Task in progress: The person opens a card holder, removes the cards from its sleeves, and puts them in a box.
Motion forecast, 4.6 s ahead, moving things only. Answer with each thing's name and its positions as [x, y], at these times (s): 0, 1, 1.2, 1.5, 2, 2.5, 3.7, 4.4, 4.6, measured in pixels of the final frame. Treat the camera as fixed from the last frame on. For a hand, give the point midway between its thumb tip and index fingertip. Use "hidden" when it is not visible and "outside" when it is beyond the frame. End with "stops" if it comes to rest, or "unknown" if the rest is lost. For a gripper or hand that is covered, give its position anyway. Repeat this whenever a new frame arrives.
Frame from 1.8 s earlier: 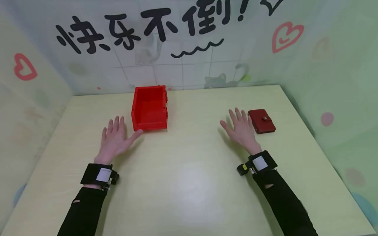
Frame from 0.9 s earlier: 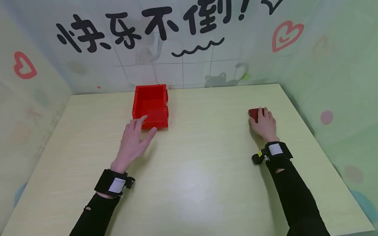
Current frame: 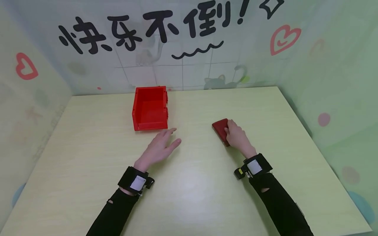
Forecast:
dark red card holder: [223, 131] [194, 144] [194, 144] [194, 144] [195, 145] stops
left hand: [176, 135] [189, 140] [189, 140] unknown
right hand: [222, 126] [193, 140] [194, 141] [194, 144] [195, 143] [204, 142] [205, 140] [201, 142] [200, 140]

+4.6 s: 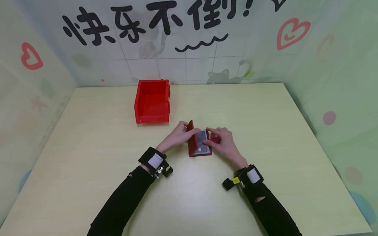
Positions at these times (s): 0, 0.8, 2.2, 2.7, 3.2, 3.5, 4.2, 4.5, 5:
dark red card holder: [198, 141] [190, 143] [190, 145] [189, 147] [189, 148] stops
black card with chip: [201, 142] [201, 142] [201, 142] [197, 145] [197, 145] [197, 145] [195, 145] stops
left hand: [193, 128] [174, 132] [187, 139] [187, 141] [186, 142] stops

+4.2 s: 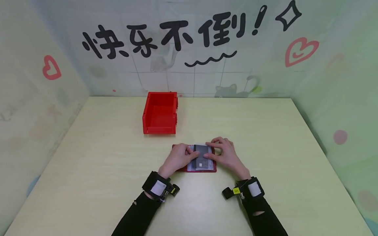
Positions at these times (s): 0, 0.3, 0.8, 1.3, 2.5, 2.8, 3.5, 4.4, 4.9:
black card with chip: [201, 157] [201, 157] [199, 157] [194, 156] [166, 128] [163, 122] [163, 114] [168, 118] [169, 119]
left hand: [193, 154] [193, 156] [192, 156] [188, 155] [162, 124] [158, 117] [158, 110] [165, 119] [165, 121]

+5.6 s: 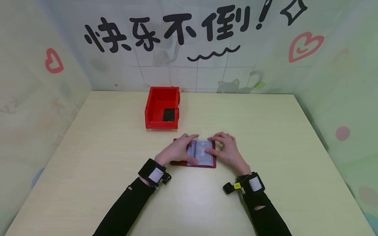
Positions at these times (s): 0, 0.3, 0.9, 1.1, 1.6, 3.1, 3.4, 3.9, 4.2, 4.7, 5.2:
black VIP card: hidden hidden [202, 153] [202, 153] [202, 153] [198, 153] [198, 153] [194, 154] [191, 153] [186, 151] [171, 134]
left hand: [196, 148] [196, 148] [190, 142] [185, 142] [185, 144] [190, 142] [193, 144] [189, 142] [188, 143] [183, 143] [167, 126]

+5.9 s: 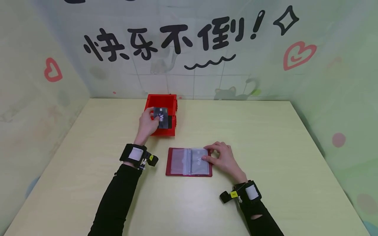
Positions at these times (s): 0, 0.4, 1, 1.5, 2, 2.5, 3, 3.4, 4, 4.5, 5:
black VIP card: [161, 118] [163, 118] [168, 121] stops
left hand: [155, 112] [159, 113] [163, 119] [166, 124] [170, 125] [189, 155] [191, 157] [189, 151] [182, 149] [182, 148] [188, 151]

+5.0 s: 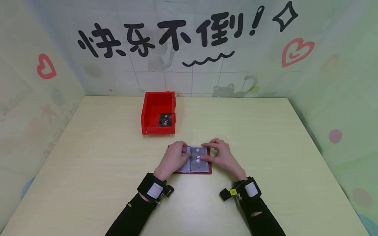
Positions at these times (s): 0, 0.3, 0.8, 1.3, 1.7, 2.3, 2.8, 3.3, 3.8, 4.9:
black VIP card: [198, 159] [198, 159] [198, 158] [198, 158] [195, 158] [181, 154] [167, 135] [161, 122] [163, 117] [165, 120]
left hand: [187, 149] [188, 150] [189, 150] [190, 154] [188, 153] [177, 146] [160, 131] [158, 123] [160, 118] [167, 129]

